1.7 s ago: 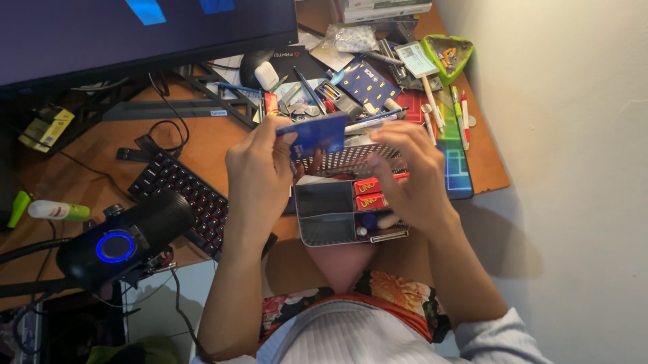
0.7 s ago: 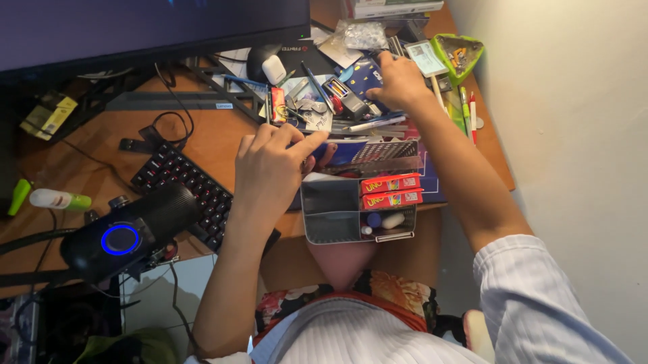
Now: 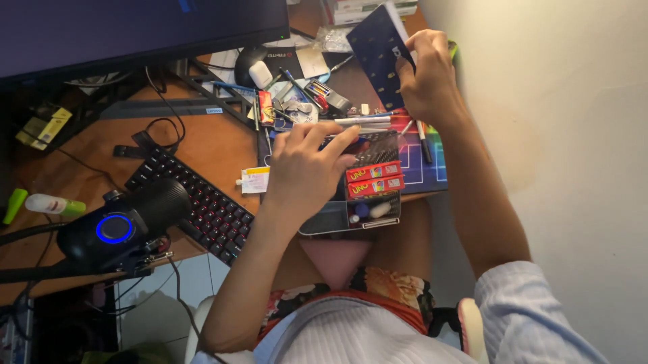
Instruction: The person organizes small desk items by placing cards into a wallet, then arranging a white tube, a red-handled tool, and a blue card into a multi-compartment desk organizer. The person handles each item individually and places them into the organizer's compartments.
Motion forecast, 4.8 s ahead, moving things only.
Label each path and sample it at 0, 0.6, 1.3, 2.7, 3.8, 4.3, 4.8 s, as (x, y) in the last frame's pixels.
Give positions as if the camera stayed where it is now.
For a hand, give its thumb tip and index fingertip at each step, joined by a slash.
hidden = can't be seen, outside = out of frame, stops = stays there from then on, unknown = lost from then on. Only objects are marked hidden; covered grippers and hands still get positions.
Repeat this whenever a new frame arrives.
blue card: (318, 150) (316, 154) (307, 161) (313, 154) stops
navy patterned notebook: (383, 55) (356, 91) (339, 134) (331, 136) (316, 143) (312, 137) (312, 137)
flat white tube with yellow label: (255, 180) (255, 180) (255, 180) (255, 180) (255, 180) (255, 180) (250, 144)
left hand: (351, 160)/(355, 130) (279, 151)/(297, 152) (297, 157)/(285, 151) (301, 149)/(294, 143) (307, 151)/(302, 144) (271, 185)/(270, 168) (256, 154)/(251, 144)
right hand: (402, 61)/(406, 53) (370, 97)/(376, 78) (345, 123)/(341, 122) (343, 138)/(342, 129) (333, 146)/(323, 137) (363, 171)/(356, 150) (396, 205)/(394, 199)

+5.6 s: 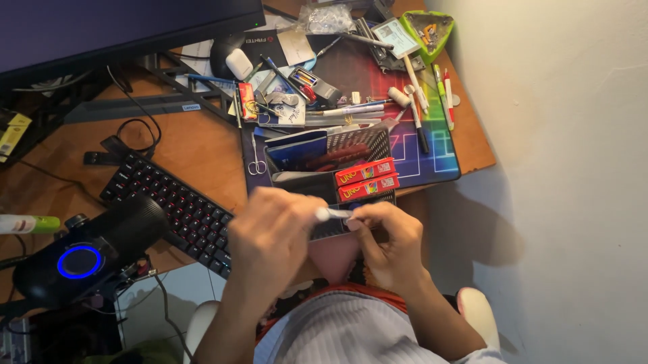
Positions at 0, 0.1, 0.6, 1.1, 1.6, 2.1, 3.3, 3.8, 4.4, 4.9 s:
flat white tube with yellow label: (335, 213) (317, 180) (303, 147) (304, 160) (304, 160) (304, 160) hidden hidden hidden hidden
light blue sachet: (396, 37) (396, 37) (396, 37) (365, 78) (308, 153) (278, 142) hidden (295, 163) (295, 163) hidden
beige sachet: (296, 45) (296, 45) (296, 45) (296, 45) (296, 45) (296, 45) (292, 49) (293, 41) (280, 158) (288, 167)
left hand: (315, 208)/(320, 209) (286, 180)/(299, 179) (293, 147)/(293, 148) (283, 150)/(279, 148) (276, 157)/(262, 140) (271, 177)/(261, 132) (282, 187)/(274, 180) (273, 207)/(267, 186) (289, 219)/(290, 207) (284, 220)/(281, 204)
right hand: (353, 221)/(354, 217) (359, 219)/(362, 211) (419, 91)/(426, 87) (401, 49)/(400, 45) (324, 135)/(323, 141) (290, 124)/(281, 128) (305, 55)/(310, 61) (328, 40)/(319, 40) (306, 148)/(294, 152) (301, 170)/(297, 166)

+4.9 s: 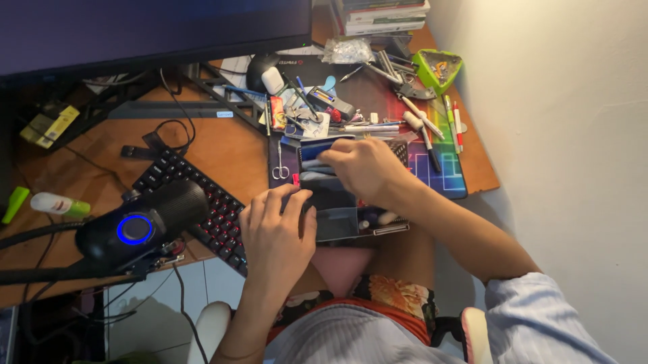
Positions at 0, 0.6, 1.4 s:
beige sachet: (318, 164) (327, 152) (324, 154)
left hand: (311, 210)/(309, 195) (313, 149)/(307, 141) (310, 148)/(311, 143)
right hand: (329, 167)/(325, 163) (343, 163)/(344, 152) (397, 155)/(395, 155)

